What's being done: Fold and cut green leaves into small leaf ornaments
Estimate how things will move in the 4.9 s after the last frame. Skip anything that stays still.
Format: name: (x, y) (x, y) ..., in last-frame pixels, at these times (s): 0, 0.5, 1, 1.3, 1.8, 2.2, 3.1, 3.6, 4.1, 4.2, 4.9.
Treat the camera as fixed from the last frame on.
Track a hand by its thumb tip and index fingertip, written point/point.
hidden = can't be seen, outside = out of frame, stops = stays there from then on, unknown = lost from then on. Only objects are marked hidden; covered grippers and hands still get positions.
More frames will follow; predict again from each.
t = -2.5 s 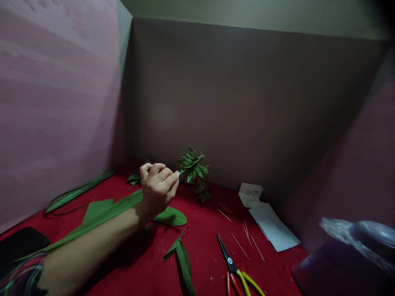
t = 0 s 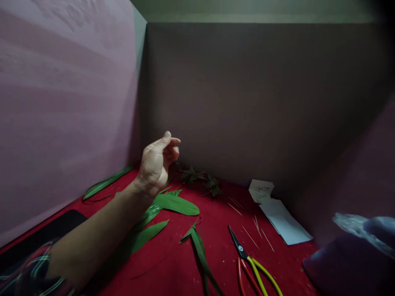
folded leaf strip with toothpick: (199, 249) (199, 249) (199, 249) (201, 251) (206, 258) (216, 259) (213, 293) outside (206, 293) (206, 291) (202, 271)
left hand: (170, 132)/(178, 143) (200, 213)/(201, 230) (179, 226)/(183, 225) (187, 236)/(182, 237) (194, 247)/(193, 249) (206, 275)/(203, 265) (211, 281)/(205, 278) (214, 287)/(202, 284) (209, 280)/(201, 281) (208, 276)/(200, 279) (207, 273)/(200, 276)

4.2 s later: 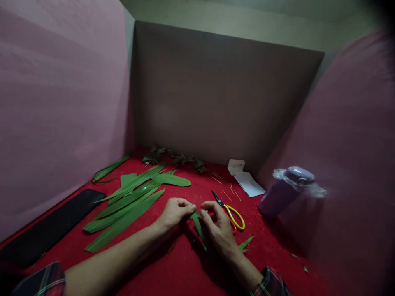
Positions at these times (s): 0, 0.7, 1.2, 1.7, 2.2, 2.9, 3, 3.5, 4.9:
folded leaf strip with toothpick: (198, 224) (194, 215) (194, 215) (197, 212) (196, 213) (196, 211) (196, 209) (202, 211) (211, 213)
left hand: (199, 206)/(195, 213) (199, 204)/(194, 211) (198, 204)/(192, 212) (200, 212)/(194, 212) (198, 206)/(193, 216) (192, 197)/(187, 207) (190, 194)/(185, 204) (180, 194)/(181, 193) (189, 201)/(191, 198)
right hand: (203, 212)/(201, 214) (198, 216)/(199, 223) (198, 217)/(200, 225) (200, 215)/(202, 224) (200, 213)/(199, 223) (197, 224)/(198, 209) (202, 227)/(202, 209) (213, 218)/(211, 208) (165, 274)/(172, 275)

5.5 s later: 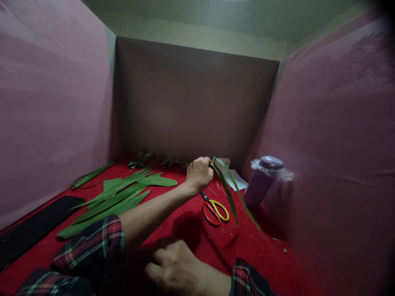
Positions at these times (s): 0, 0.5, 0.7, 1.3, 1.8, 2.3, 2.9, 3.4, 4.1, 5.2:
folded leaf strip with toothpick: (226, 184) (214, 221) (211, 218) stops
long pointed green leaf: (123, 185) (123, 185) (123, 185) (123, 185) (123, 185) (127, 181) (125, 172) (115, 157) (107, 150) (178, 202)
left hand: (206, 169)/(208, 168) (195, 196)/(193, 198) (182, 195)/(181, 196) (139, 191)/(141, 195) (117, 180)/(119, 181) (124, 187)/(121, 183) (116, 177)/(116, 179) (104, 168)/(107, 167) (102, 165)/(100, 163) (143, 191)/(146, 190)
right hand: (148, 278)/(152, 272) (147, 281)/(152, 272) (149, 277)/(154, 271) (148, 268)/(151, 272) (147, 268)/(152, 271) (148, 269)/(152, 272) (148, 270)/(152, 272) (148, 269)/(151, 272) (151, 270)/(151, 273) (179, 216)/(179, 214)

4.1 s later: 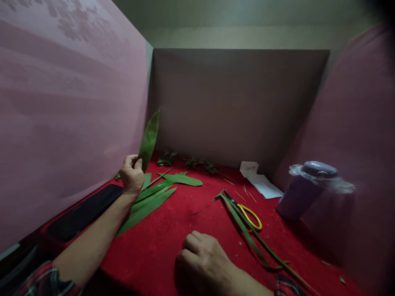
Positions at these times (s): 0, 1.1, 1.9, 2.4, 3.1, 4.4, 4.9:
long pointed green leaf: (147, 146) (211, 199) (205, 196) (212, 199) (207, 198) stops
long narrow green leaf: (151, 190) (151, 190) (158, 175) (151, 175) (140, 177) stops
long glossy green leaf: (146, 200) (146, 200) (146, 200) (146, 200) (148, 195) (156, 177) (151, 168)
left hand: (141, 159)/(139, 157) (174, 185)/(176, 185) (153, 177)/(155, 177) unknown
right hand: (184, 261)/(184, 264) (210, 213)/(209, 211) (208, 217)/(207, 217) (211, 212)/(210, 212) (209, 214)/(207, 214) stops

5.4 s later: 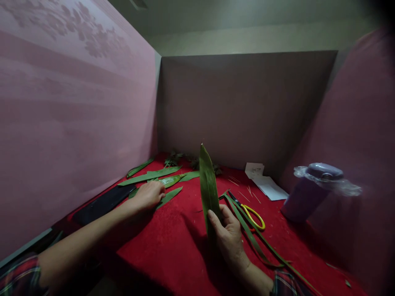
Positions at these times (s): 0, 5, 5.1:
long slender green leaf: (162, 202) (151, 193) (151, 193)
broad green leaf: hidden (112, 277) (123, 265)
left hand: (163, 199)/(162, 199) (100, 280)/(114, 270) (120, 261)/(132, 252)

